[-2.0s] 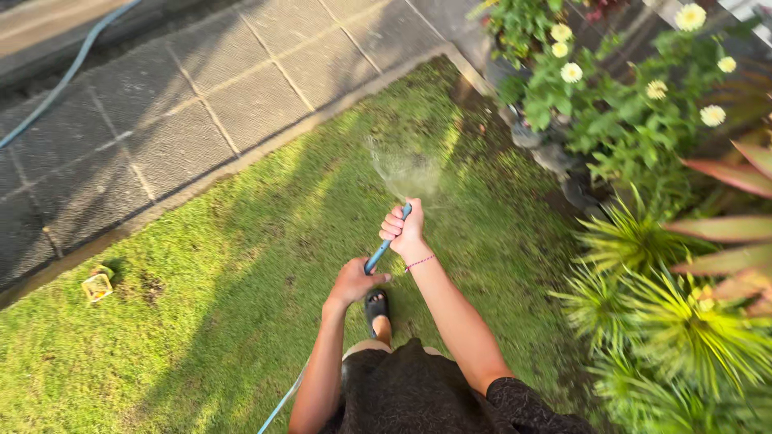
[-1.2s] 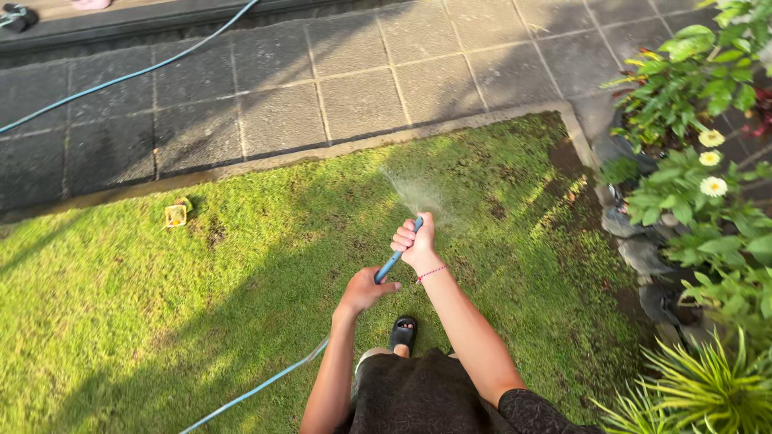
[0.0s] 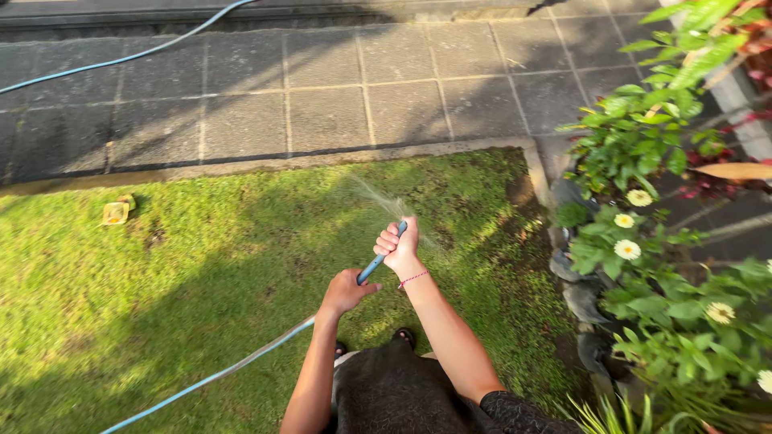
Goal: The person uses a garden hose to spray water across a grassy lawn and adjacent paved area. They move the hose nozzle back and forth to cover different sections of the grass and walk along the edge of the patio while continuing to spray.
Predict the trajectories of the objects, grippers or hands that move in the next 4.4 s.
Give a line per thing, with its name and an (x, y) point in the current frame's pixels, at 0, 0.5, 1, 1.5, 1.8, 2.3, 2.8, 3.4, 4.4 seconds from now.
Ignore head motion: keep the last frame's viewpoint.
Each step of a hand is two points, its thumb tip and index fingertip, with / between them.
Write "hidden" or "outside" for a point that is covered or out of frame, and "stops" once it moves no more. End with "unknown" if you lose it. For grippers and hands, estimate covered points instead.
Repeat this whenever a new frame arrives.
blue garden hose: (372, 268) (430, 259) (408, 218) (351, 160) (341, 151) (356, 127) (396, 103) (408, 97) (361, 52)
left hand: (380, 288)/(358, 291) (432, 281)/(412, 278) (411, 241)/(391, 238) (358, 181)/(335, 181) (348, 172)/(326, 173) (367, 152)/(346, 153) (407, 122)/(387, 126) (419, 116)/(400, 117) (370, 63)/(354, 67)
right hand: (402, 215)/(399, 234) (484, 226)/(471, 240) (460, 180)/(441, 195) (393, 127)/(382, 127) (375, 116)/(363, 113) (381, 85)/(373, 80) (419, 59)/(413, 54) (432, 56)/(426, 50) (387, 22)/(382, 16)

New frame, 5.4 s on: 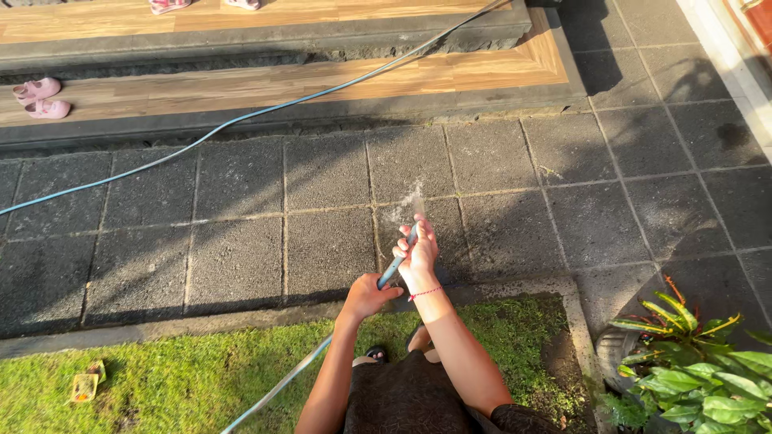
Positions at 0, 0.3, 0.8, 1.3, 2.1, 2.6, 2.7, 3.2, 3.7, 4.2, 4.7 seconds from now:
blue garden hose: (392, 269) (434, 235) (485, 215) (501, 180) (519, 129) (610, 126) (630, 128) (711, 137) (748, 132) outside outside
left hand: (401, 292)/(378, 297) (443, 258)/(421, 261) (490, 235)/(469, 235) (506, 196)/(486, 191) (521, 142)/(504, 134) (613, 136)/(596, 130) (633, 139)/(616, 131) (706, 151)/(687, 140) (736, 129)/(721, 130) outside/(759, 120) outside
right hand: (424, 223)/(419, 218) (468, 193)/(461, 188) (526, 182)/(520, 176) (543, 162)/(539, 154) (564, 121)/(563, 117) (657, 122)/(656, 116) (681, 123)/(679, 117) outside outside outside outside

